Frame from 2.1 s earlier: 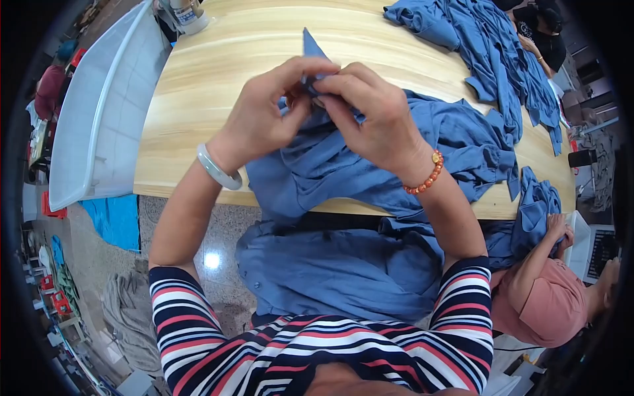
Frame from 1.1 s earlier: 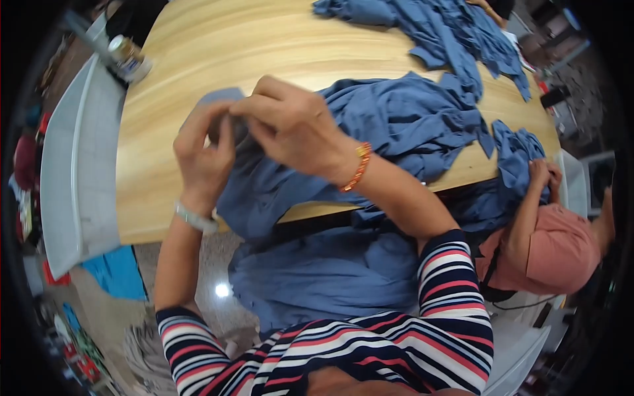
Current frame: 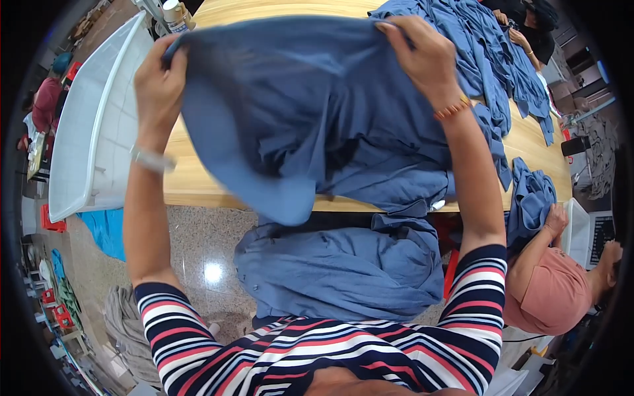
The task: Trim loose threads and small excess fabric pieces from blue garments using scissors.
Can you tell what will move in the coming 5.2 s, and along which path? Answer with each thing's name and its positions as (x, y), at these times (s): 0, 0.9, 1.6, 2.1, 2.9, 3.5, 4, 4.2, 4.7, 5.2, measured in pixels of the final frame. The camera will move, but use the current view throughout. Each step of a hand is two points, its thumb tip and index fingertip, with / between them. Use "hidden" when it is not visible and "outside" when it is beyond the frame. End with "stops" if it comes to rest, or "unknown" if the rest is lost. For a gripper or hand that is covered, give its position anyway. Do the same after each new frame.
blue button-up shirt: (317, 114) (343, 153) (349, 156) (353, 158) (357, 156) (360, 152) (371, 147) (377, 146) (385, 149) (351, 156)
left hand: (182, 51)/(185, 42) (271, 207)/(262, 209) (307, 129)/(313, 116) (310, 119)/(316, 109) (317, 142)/(323, 146) (316, 135)/(318, 143) (310, 142)/(315, 130) (308, 141)/(309, 134) (306, 141)/(309, 135) (275, 128)/(284, 123)
right hand: (389, 30)/(389, 23) (332, 132)/(344, 127) (320, 124)/(321, 117) (324, 117)/(327, 120) (329, 131)/(327, 131) (334, 141)/(334, 129) (330, 144)/(327, 131) (329, 142)/(328, 130) (322, 139)/(326, 132) (323, 127)/(328, 114)

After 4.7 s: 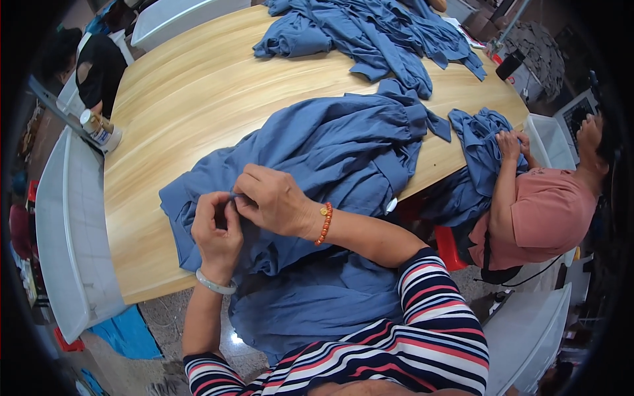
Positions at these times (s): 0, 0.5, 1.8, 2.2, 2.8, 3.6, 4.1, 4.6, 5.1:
blue button-up shirt: (302, 178) (274, 199) (269, 202) (272, 204) (285, 185) (287, 177) (280, 186) (275, 197) (274, 195)
left hand: (231, 203)/(229, 197) (202, 201)/(208, 194) (237, 218)/(242, 202) (231, 220)/(235, 213) (225, 207)/(227, 202) (226, 212)/(222, 204) (228, 208)/(224, 203) (205, 210)/(206, 207) (207, 212)/(206, 204)
right hand: (241, 197)/(240, 189) (239, 184)/(238, 170) (234, 161)/(232, 162) (237, 188)/(237, 187) (240, 207)/(233, 199) (243, 207)/(234, 202) (238, 199)/(239, 194) (240, 181)/(245, 175) (219, 202)/(212, 193)

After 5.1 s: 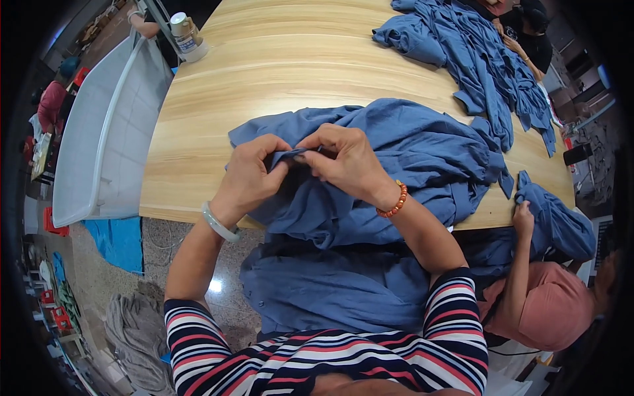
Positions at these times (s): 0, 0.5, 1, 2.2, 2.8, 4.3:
blue button-up shirt: (362, 173) (395, 171) (376, 173) (365, 167) (348, 171) (356, 171)
left hand: (285, 161)/(287, 152) (292, 188)/(304, 175) (292, 188)/(290, 183) (294, 174)/(295, 171) (303, 177)/(306, 152) (302, 181)/(305, 163)
right hand: (305, 156)/(301, 145) (303, 142)/(307, 144) (319, 122)/(320, 123) (311, 181)/(307, 170) (318, 173)/(315, 166) (313, 171)/(311, 171)

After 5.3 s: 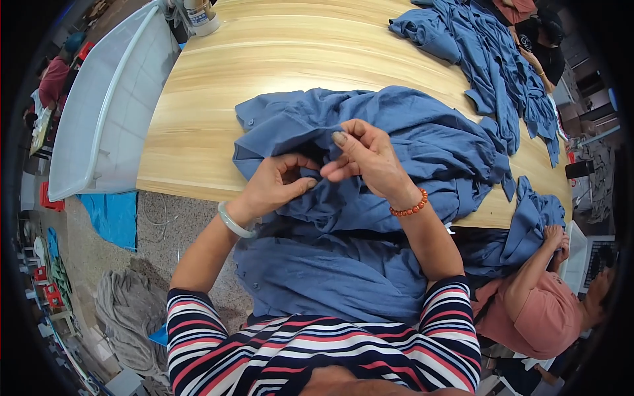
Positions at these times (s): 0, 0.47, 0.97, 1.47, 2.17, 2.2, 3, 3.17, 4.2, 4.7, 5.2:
blue button-up shirt: (367, 163) (363, 162) (368, 161) (374, 157) (390, 156) (390, 157) (391, 164) (389, 164) (250, 162) stops
stack of blue shirts: (332, 277) (332, 277) (332, 277) (332, 277) (332, 277) (332, 277) (332, 277) (332, 277) (358, 274) (396, 319) (387, 222)
left hand: (313, 181)/(314, 168) (320, 178)/(319, 158) (319, 174)/(321, 165) (315, 163)/(317, 159) (308, 167)/(308, 157) (308, 168)/(308, 158) (306, 170)/(308, 164) (302, 161)/(313, 151) (339, 305)/(367, 250) (349, 343)/(384, 311) (329, 16)/outside
right hand: (338, 132)/(335, 136) (345, 126)/(342, 129) (331, 149)/(331, 146) (331, 164)/(330, 154) (329, 169)/(327, 159) (329, 170)/(327, 160) (330, 167)/(332, 161) (338, 170)/(332, 161) (381, 283)/(392, 263) (505, 275)/(517, 254) (493, 163)/(497, 131)

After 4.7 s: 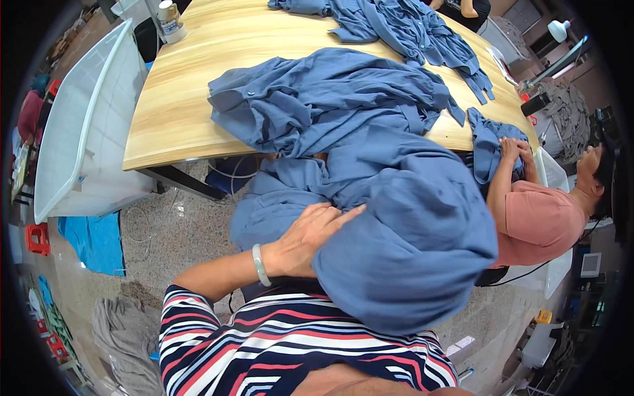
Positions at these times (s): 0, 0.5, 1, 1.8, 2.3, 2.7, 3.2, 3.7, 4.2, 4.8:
stack of blue shirts: (376, 218) (328, 107) (334, 120) (313, 110) (317, 113) (321, 122) (331, 92) (339, 78) (332, 106) (253, 53)
left hand: (341, 266)/(359, 204) outside (286, 86)/(272, 68) (254, 86)/(238, 71) (255, 90)/(238, 73) (274, 87)/(257, 72) (281, 96)/(265, 64) (274, 69)/(236, 24) (282, 82)/(290, 72) outside
right hand: (476, 172)/(478, 149) (404, 59)/(399, 39) (381, 97)/(374, 90) (380, 96)/(374, 92) (385, 98)/(380, 92) (385, 99)/(380, 94) (387, 102)/(382, 97) (420, 122)/(415, 121) (384, 137)/(378, 132) (367, 64)/(359, 59)

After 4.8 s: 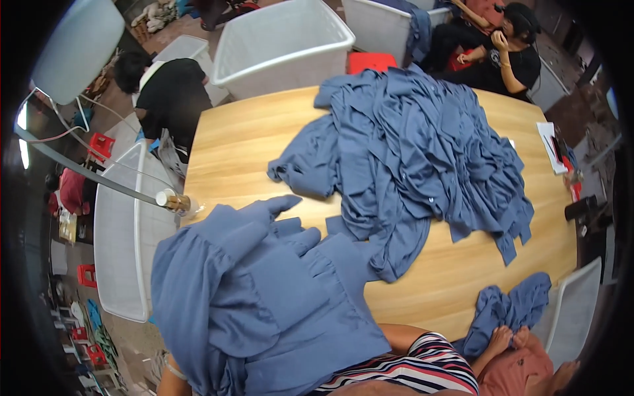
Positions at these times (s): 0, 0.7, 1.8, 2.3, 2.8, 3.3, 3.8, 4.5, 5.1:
stack of blue shirts: (263, 302) (250, 244) (301, 40) hidden hidden hidden hidden hidden hidden
loose heap of blue shirts: (411, 158) (411, 158) (410, 152) (401, 160) (351, 204) (347, 210) (324, 203) (295, 224) (295, 224)
left hand: (254, 164)/(254, 139) (163, 11)/(160, 9) (339, 123)/(319, 114) (359, 143)/(340, 128) (290, 190)/(293, 180) (291, 204)/(280, 182) outside/(347, 395) outside outside
right hand: (386, 256)/(379, 245) (302, 166)/(292, 158) (495, 153)/(509, 153) (457, 163)/(463, 151) (392, 247)/(401, 232) (377, 257)/(392, 242) (389, 248)/(403, 234) (397, 209)/(408, 199) (416, 225)/(430, 215)

